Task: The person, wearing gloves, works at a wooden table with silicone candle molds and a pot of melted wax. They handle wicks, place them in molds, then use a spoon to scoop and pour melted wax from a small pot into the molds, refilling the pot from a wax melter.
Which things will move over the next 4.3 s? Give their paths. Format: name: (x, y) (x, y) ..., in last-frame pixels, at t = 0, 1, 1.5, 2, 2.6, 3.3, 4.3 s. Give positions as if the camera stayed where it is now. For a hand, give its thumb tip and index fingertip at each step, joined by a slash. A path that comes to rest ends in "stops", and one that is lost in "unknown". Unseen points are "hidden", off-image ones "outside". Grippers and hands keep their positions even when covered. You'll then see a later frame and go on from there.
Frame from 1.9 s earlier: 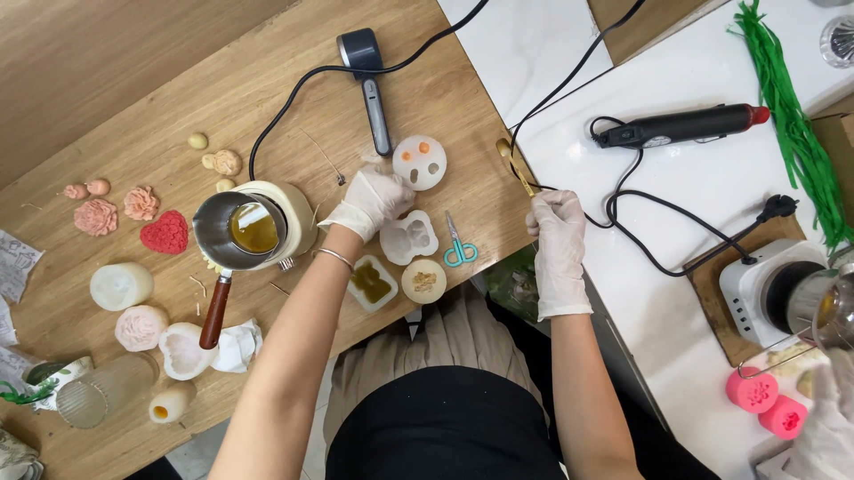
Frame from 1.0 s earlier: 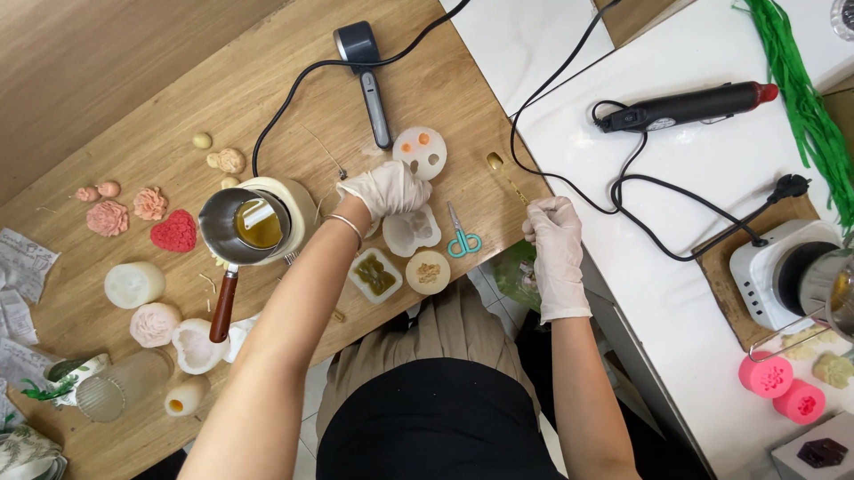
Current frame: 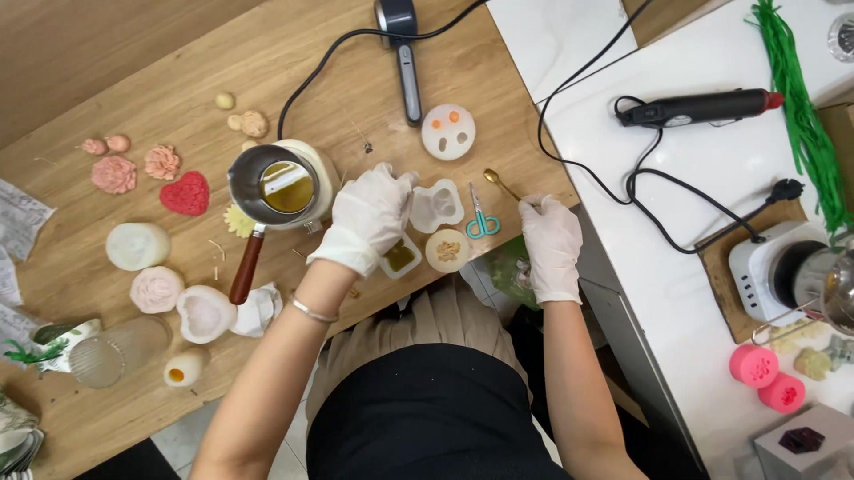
long gold spoon: (510, 191) (495, 187) (480, 182) (466, 177) (399, 192) (299, 216) (266, 245)
left hand: (405, 194)/(410, 180) (431, 194)/(436, 163) (430, 183)/(442, 167) (412, 187)/(434, 162) (259, 252)/(247, 226) (197, 375)/(188, 354) (187, 412)/(177, 395)
right hand: (521, 204)/(527, 204) (506, 195)/(512, 197) (491, 190)/(497, 193) (480, 187)/(482, 187) (345, 229)/(336, 212) (312, 233)/(310, 221) (289, 273)/(300, 243)

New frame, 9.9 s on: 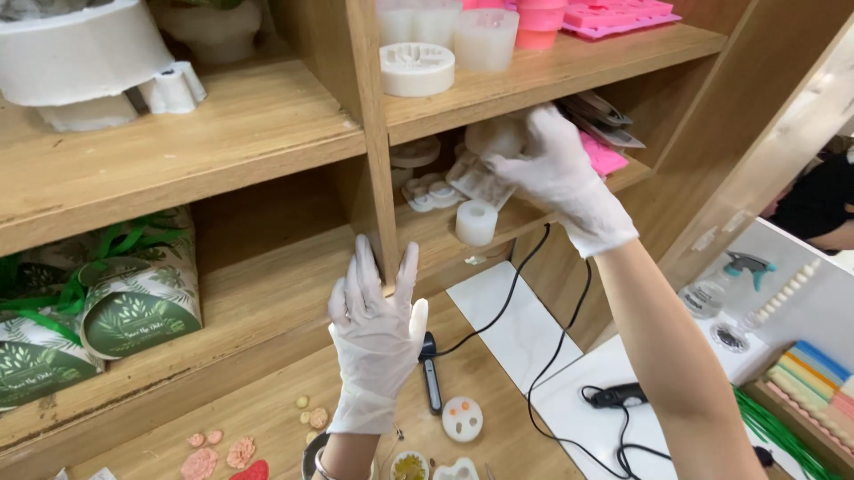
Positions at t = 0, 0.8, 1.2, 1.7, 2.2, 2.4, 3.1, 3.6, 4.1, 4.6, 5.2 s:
small round white silicone mold: (496, 136) outside outside outside outside outside outside stops
left hand: (421, 300)/(407, 246) outside outside outside outside outside outside outside outside outside outside
right hand: (487, 162)/(496, 116) outside outside outside outside outside outside outside (393, 464)/(384, 464) (381, 444)/(370, 451) (372, 447)/(362, 455)

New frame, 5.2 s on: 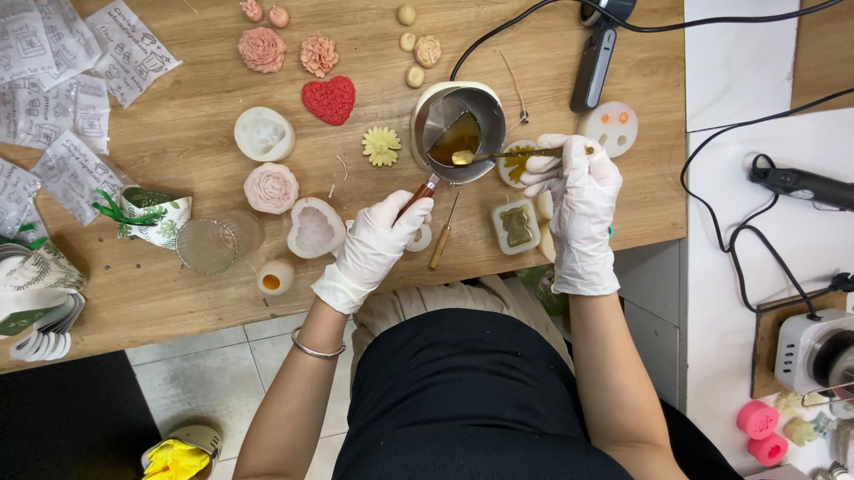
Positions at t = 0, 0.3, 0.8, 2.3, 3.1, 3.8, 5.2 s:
long gold spoon: (518, 153) (509, 151) (502, 152) (450, 230) (471, 170) (484, 190) (464, 170)
small steel pot with wooden handle: (460, 133) (457, 132) (453, 131) (379, 139) (414, 148) (395, 142) (405, 153)
left hand: (428, 204)/(425, 210) (426, 208)/(420, 213) (412, 223)/(428, 199) (367, 218)/(372, 231) (400, 231)/(388, 230) (382, 220)/(383, 222) (388, 232)/(381, 232)
right hand: (580, 139)/(548, 144) (570, 136)/(540, 141) (561, 137)/(531, 142) (486, 239)/(472, 227) (531, 159)/(501, 160) (547, 179)/(516, 181) (523, 170)/(494, 163)

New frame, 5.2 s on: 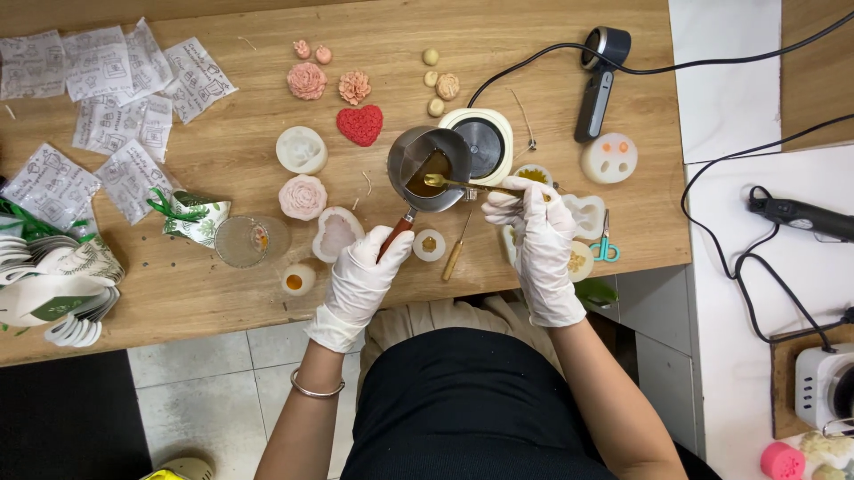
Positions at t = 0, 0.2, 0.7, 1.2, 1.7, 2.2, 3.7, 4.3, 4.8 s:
long gold spoon: (483, 187) (482, 191) (484, 196) (498, 207) (493, 198) (486, 201) (477, 227) (477, 229) (466, 185)
small steel pot with wooden handle: (430, 168) (432, 170) (434, 170) (412, 166) (436, 181) (439, 175) (398, 160) (402, 163) (417, 166)
left hand: (410, 240)/(402, 240) (413, 242)/(402, 241) (415, 240)/(404, 240) (397, 233)/(395, 237) (414, 245)/(409, 248) (419, 243)/(411, 242) (386, 230)/(385, 235) (393, 232)/(389, 237) (404, 236)/(399, 234)
right hand: (537, 188)/(510, 182) (536, 190)/(508, 186) (542, 193)/(515, 190) (553, 202)/(527, 202) (551, 194)/(525, 191) (528, 212)/(512, 201) (520, 217)/(499, 218) (510, 242)/(496, 228) (518, 180)/(494, 178)

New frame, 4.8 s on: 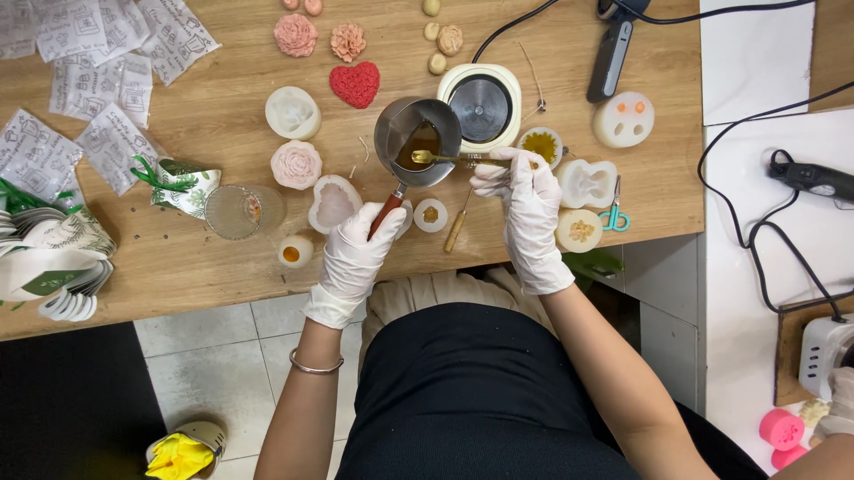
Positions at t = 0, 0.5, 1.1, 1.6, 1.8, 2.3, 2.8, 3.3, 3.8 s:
long gold spoon: (470, 160) (468, 162) (486, 196) (460, 218) (459, 220) (488, 156) (488, 157) (489, 165) (492, 190)
small steel pot with wooden handle: (418, 140) (421, 139) (391, 125) (398, 129) (403, 130) (432, 133) (436, 135) (435, 135) (408, 128)
left hand: (403, 214)/(399, 212) (405, 213)/(396, 219) (381, 201)/(376, 205) (389, 202)/(384, 208) (392, 204)/(387, 211) (414, 209)/(404, 211) (417, 210)/(403, 213) (417, 209)/(404, 214) (396, 201)/(389, 207)
right hand: (525, 155)/(499, 153) (527, 154)/(499, 154) (539, 186)/(513, 186) (480, 229)/(472, 216) (482, 242)/(472, 225) (546, 153)/(518, 150) (545, 152)/(517, 150) (550, 156)/(521, 156) (548, 181)/(521, 182)

